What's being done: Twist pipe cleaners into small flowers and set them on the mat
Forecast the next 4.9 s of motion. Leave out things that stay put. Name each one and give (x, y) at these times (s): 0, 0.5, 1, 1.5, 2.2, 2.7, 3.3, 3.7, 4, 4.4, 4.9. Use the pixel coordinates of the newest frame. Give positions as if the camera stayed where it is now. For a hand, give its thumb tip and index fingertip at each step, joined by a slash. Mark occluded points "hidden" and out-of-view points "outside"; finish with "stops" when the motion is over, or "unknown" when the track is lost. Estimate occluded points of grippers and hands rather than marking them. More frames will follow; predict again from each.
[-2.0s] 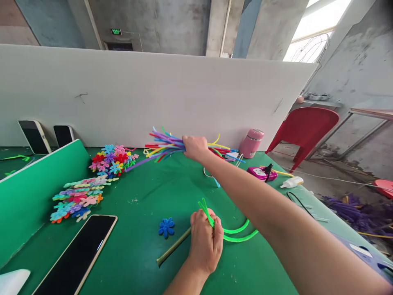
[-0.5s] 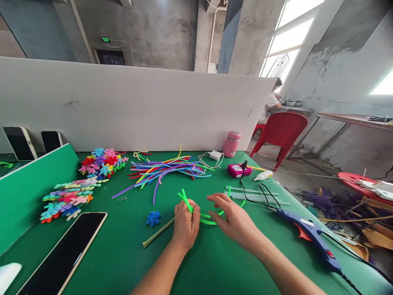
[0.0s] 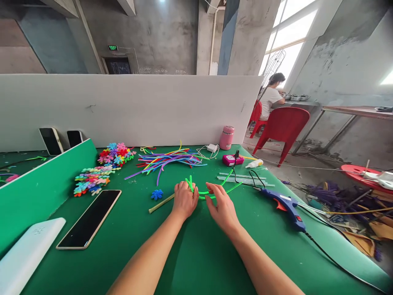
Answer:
green pipe cleaner: (208, 193) (209, 192) (208, 191) (205, 193) (200, 194) (201, 198) (193, 196) (194, 193) (195, 192) (197, 187) (190, 170)
green pipe cleaner: (210, 197) (211, 197) (211, 196) (209, 197) (212, 197) (221, 169) (199, 173) (206, 170) stops
left hand: (196, 188)/(197, 187) (196, 189)/(195, 183) (196, 188)/(195, 184) (195, 189)/(198, 184) (189, 186)/(196, 184) (185, 185)/(195, 191) (187, 184)/(191, 197) (186, 183)/(190, 197) (185, 185)/(184, 197) (186, 184)/(183, 196) (160, 171)/(157, 189)
right hand: (208, 196)/(205, 185) (204, 197)/(200, 186) (207, 196)/(203, 184) (209, 197)/(205, 185) (204, 194)/(201, 196) (222, 174)/(217, 172) (196, 171)/(194, 164) (191, 193)/(186, 196) (196, 188)/(195, 194) (207, 179)/(205, 181) (212, 174)/(205, 175)

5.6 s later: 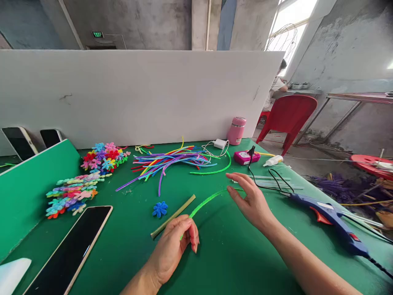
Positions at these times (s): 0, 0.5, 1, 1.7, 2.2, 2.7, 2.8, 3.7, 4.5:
green pipe cleaner: (215, 195) (218, 186) (215, 184) (206, 179) (206, 180) (216, 193) (209, 193) (204, 189) (205, 191)
left hand: (192, 218)/(193, 240) (189, 214)/(194, 233) (203, 232)/(208, 250) (201, 226)/(206, 244) (208, 230)/(209, 244) (211, 235)/(211, 248) (209, 233)/(209, 246) (203, 224)/(202, 236) (209, 233)/(209, 251)
right hand: (229, 187)/(224, 176) (232, 184)/(224, 179) (227, 191)/(222, 181) (206, 212)/(199, 209) (204, 219)/(201, 228) (205, 213)/(203, 223) (206, 213)/(201, 214) (204, 219)/(199, 210) (200, 222)/(204, 230)

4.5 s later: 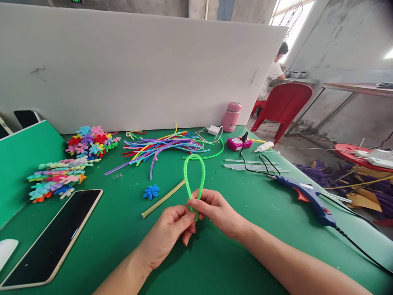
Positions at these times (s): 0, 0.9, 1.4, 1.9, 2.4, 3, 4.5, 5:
green pipe cleaner: (195, 173) (191, 174) (191, 174) (199, 173) (199, 173) (200, 174) (197, 174) (212, 193)
left hand: (197, 211)/(196, 227) (192, 205)/(192, 216) (195, 208)/(195, 220) (194, 208)/(194, 220) (194, 207)/(194, 215) (193, 206)/(187, 218) (197, 208)/(191, 225) (202, 220)/(193, 234)
right hand: (188, 201)/(192, 208) (191, 194)/(188, 197) (189, 200)/(186, 202) (190, 198)/(193, 205) (190, 200)/(192, 207) (191, 198)/(192, 205) (192, 193)/(190, 191) (225, 163)/(223, 155)

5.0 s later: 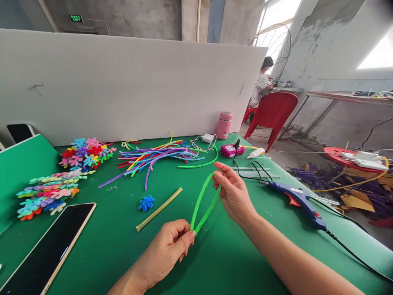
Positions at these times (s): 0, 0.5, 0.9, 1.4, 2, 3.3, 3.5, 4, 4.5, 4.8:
green pipe cleaner: (206, 202) (210, 208) (202, 192) (177, 171) (186, 178) (182, 179) (183, 178) (182, 178) (184, 185) (183, 184)
left hand: (196, 230)/(188, 246) (206, 241)/(193, 258) (199, 228)/(188, 245) (183, 197)/(179, 215) (178, 203)/(181, 217) (179, 206)/(179, 217) (178, 205)/(181, 215) (183, 206)/(181, 223) (186, 210)/(183, 229) (183, 209)/(181, 225)
right hand: (216, 172)/(215, 164) (216, 170)/(219, 164) (204, 153)/(210, 150) (192, 158)/(186, 161) (181, 191)/(168, 198) (177, 194)/(168, 203) (177, 194)/(170, 203) (175, 195)/(170, 205) (181, 161)/(174, 166) (186, 156)/(180, 156)

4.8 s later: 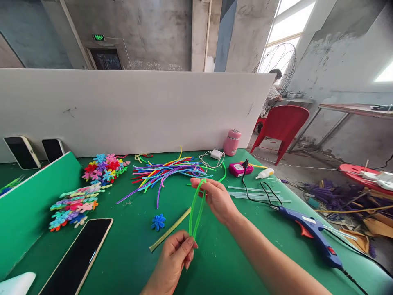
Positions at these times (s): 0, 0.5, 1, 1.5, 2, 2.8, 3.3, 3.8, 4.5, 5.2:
green pipe cleaner: (196, 211) (196, 210) (197, 212) (197, 217) (200, 247) (183, 270) (184, 274) (184, 272) (182, 270) (182, 274)
left hand: (197, 236)/(193, 252) (195, 235)/(194, 249) (199, 238)/(196, 255) (203, 243)/(198, 262) (185, 227)/(196, 236) (191, 227)/(197, 236) (194, 231)/(199, 239) (196, 230)/(199, 242) stops
right hand: (199, 184)/(193, 182) (200, 187)/(192, 182) (195, 174)/(190, 182) (193, 180)/(190, 186) (196, 196)/(190, 206) (195, 218)/(184, 222) (193, 225)/(185, 228) (194, 224)/(187, 229) (196, 222)/(188, 216) (195, 227)/(187, 218)

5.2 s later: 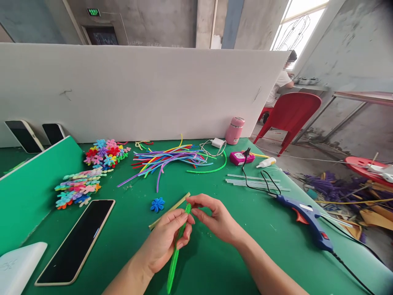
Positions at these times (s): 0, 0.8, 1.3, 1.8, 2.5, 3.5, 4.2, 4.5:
green pipe cleaner: (177, 249) (161, 250) (151, 250) (159, 283) (181, 251) (184, 248) stops
left hand: (190, 213)/(193, 223) (196, 262)/(194, 288) (180, 250)/(189, 259) (196, 246)/(193, 269) (190, 210)/(195, 219) (191, 214)/(195, 226) (186, 212)/(189, 223) (188, 213)/(190, 226)
right hand: (192, 209)/(184, 200) (200, 267)/(208, 265) (199, 245)/(199, 254) (200, 247)/(208, 259) (191, 199)/(194, 209) (185, 205)/(190, 214) (186, 200)/(187, 209) (184, 201)/(189, 211)

